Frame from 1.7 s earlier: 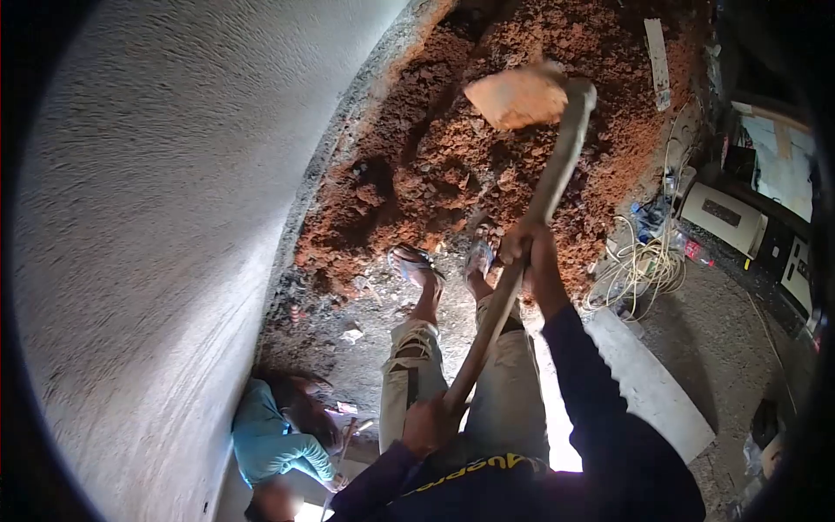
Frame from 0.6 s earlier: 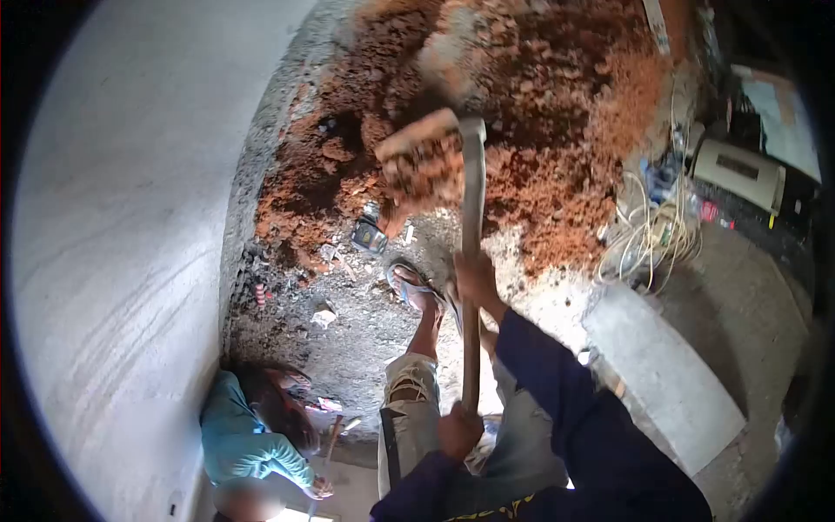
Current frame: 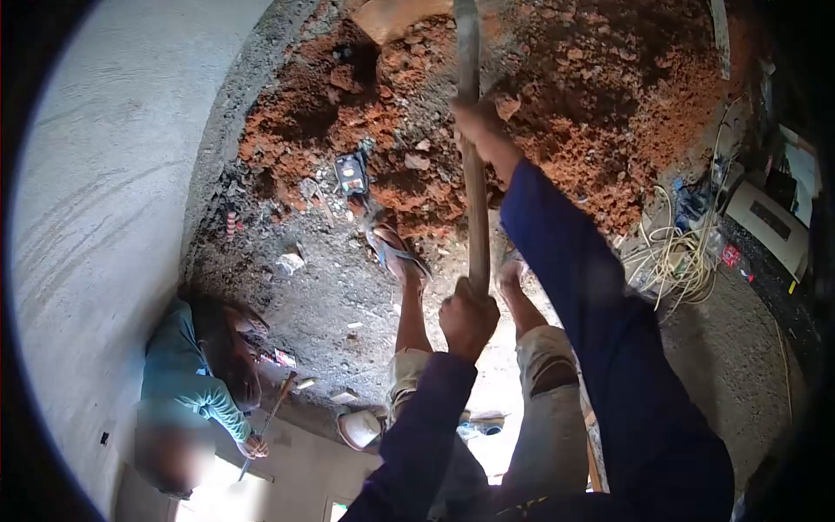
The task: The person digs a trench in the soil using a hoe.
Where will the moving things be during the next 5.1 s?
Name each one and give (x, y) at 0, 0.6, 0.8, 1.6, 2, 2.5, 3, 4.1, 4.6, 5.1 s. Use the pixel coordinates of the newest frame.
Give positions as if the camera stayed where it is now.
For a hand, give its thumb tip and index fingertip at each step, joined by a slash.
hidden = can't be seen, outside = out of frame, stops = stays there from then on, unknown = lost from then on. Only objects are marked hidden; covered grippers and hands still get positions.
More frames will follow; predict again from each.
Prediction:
wooden-handled hoe: (468, 85) (608, 226) hidden hidden outside hidden outside outside hidden hidden
left hand: (482, 296)/(469, 290) (526, 476)/(517, 473) outside/(474, 517) outside (130, 265)/(135, 225) unknown
right hand: (452, 102)/(455, 116) (560, 333)/(567, 332) (756, 410)/(752, 400) unknown

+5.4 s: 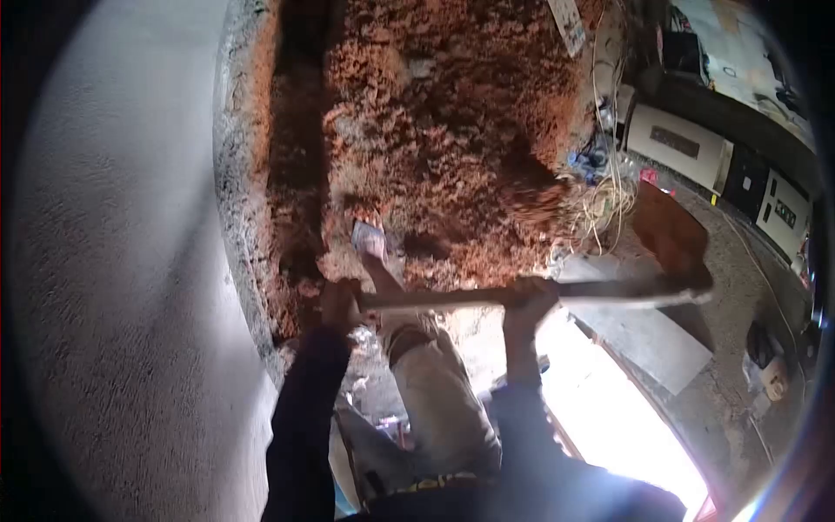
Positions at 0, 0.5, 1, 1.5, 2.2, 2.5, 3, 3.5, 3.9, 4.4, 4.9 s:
wooden-handled hoe: (581, 294) (375, 151) (286, 199) (288, 233) (281, 231) (277, 234) (523, 236) (572, 243) (485, 228) (265, 155) (289, 204)
left hand: (368, 304)/(360, 298) (345, 379)/(337, 383) (310, 326)/(301, 320) (316, 346)/(313, 360) (316, 354)/(292, 339) (371, 389)/(320, 343) (511, 494)/(489, 436) (349, 271)/(345, 257) (371, 414)/(361, 412) (290, 206)/(286, 208) (322, 323)/(316, 338)
right hand: (539, 278)/(535, 287) (309, 235)/(318, 254) (278, 217)/(283, 213) (285, 251)/(282, 248) (280, 232)/(285, 239) (279, 237)/(283, 244) (485, 226)/(483, 233) (529, 227)/(527, 232) (410, 285)/(420, 293) (251, 120)/(261, 113) (280, 216)/(283, 219)

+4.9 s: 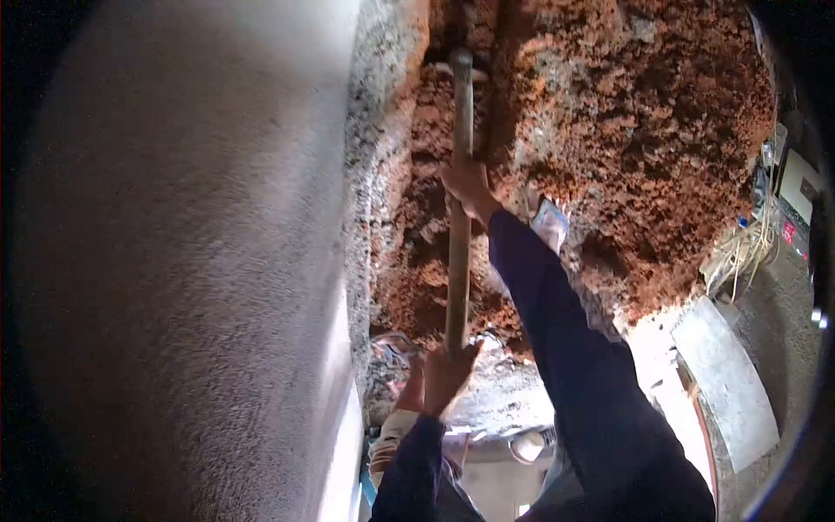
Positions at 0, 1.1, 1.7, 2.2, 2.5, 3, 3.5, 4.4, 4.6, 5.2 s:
wooden-handled hoe: (463, 150) (769, 275) (761, 399) hidden (724, 447) (446, 253) (448, 257) (456, 263) (458, 259) hidden
right hand: (438, 165)/(440, 171) (627, 215)/(629, 236) (736, 381)/(729, 382) unknown

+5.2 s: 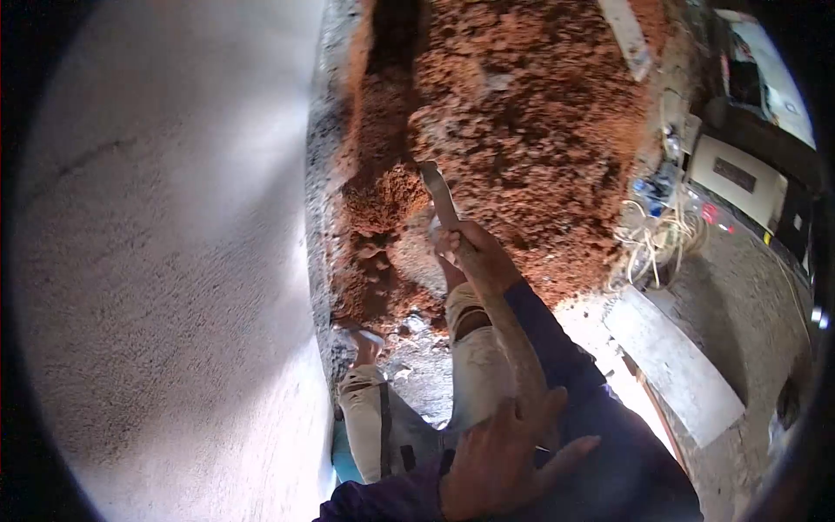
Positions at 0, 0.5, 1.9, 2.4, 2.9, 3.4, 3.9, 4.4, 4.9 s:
wooden-handled hoe: (449, 222) (598, 263) (360, 92) (378, 160) (371, 216) (372, 194) (583, 184) (657, 256) (459, 189)
left hand: (599, 439)/(566, 378) (403, 362)/(385, 324) (384, 113)/(370, 122) (387, 265)/(379, 281) (390, 315)/(382, 327) (438, 302)/(416, 271) (511, 440)/(509, 370) (454, 264)/(454, 252) (387, 381)/(380, 380)
right hand: (446, 222)/(445, 225) (568, 254)/(568, 264) (353, 30)/(357, 23) (373, 171)/(372, 170) (371, 215)/(379, 211) (374, 201)/(374, 207) (560, 197)/(555, 204) (626, 237)/(622, 234) (407, 225)/(410, 228)

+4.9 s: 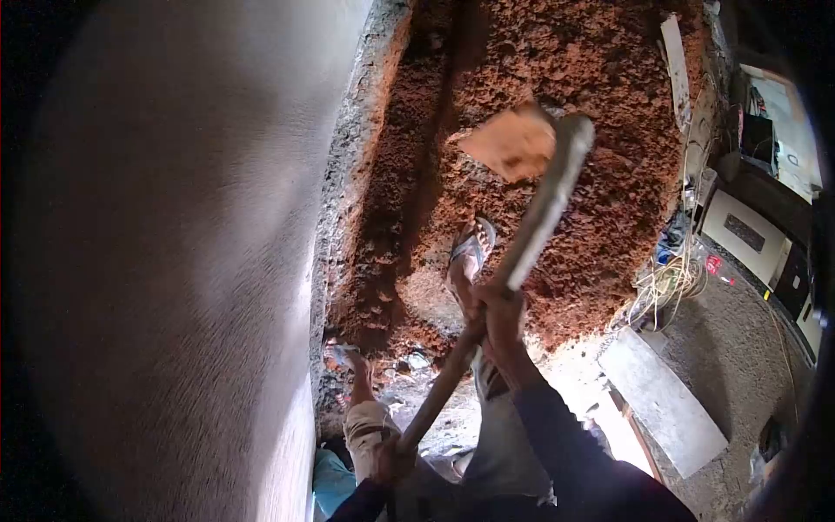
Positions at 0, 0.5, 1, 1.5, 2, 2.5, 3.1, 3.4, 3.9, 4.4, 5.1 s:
wooden-handled hoe: (528, 245) (431, 94) (419, 122) (420, 131) (415, 134) (413, 180) (428, 216) (414, 137) (404, 169) (402, 212) (394, 233)
left hand: (416, 449)/(406, 446) (427, 155)/(419, 158) (424, 165)/(419, 175) (428, 180)/(419, 191) (418, 239)/(412, 252) (415, 302)/(404, 316) (410, 364)/(398, 361) (410, 218)/(400, 223) (406, 308)/(396, 320) (415, 360)/(404, 364) (417, 364)/(401, 362)
right hand: (476, 290)/(481, 295) (419, 127)/(419, 129) (411, 99)/(416, 96) (410, 114)/(416, 105) (399, 141)/(414, 135) (404, 191)/(401, 197) (400, 248)/(410, 242) (398, 113)/(400, 117) (394, 174)/(396, 178) (392, 220)/(389, 219) (386, 240)/(389, 242)

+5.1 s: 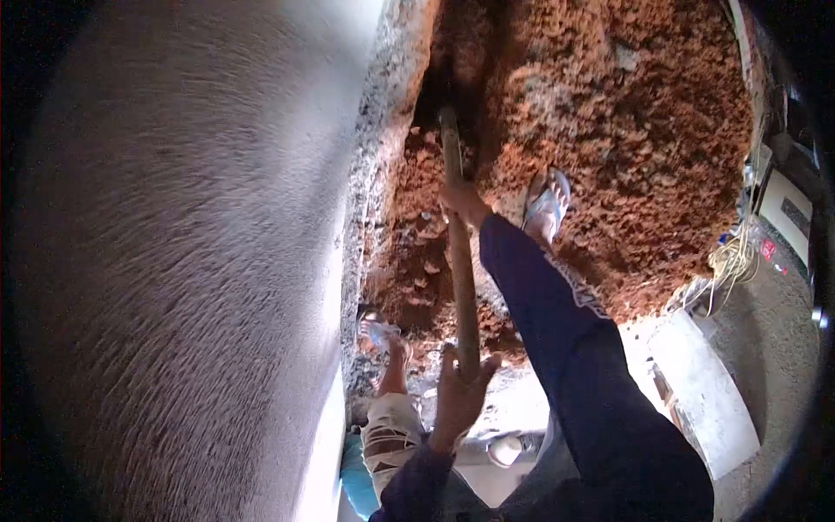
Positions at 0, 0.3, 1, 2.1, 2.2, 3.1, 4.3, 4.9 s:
wooden-handled hoe: (454, 180) (474, 162) hidden (690, 295) (638, 285) (431, 254) (664, 456) (626, 431)
left hand: (493, 363)/(466, 357) (579, 432)/(490, 368) unknown
right hand: (439, 194)/(442, 196) (447, 168)/(451, 174) (746, 331)/(742, 344) (624, 398)/(617, 400) (688, 280)/(677, 280) (422, 256)/(430, 263) (623, 387)/(625, 395) (610, 407)/(606, 404)

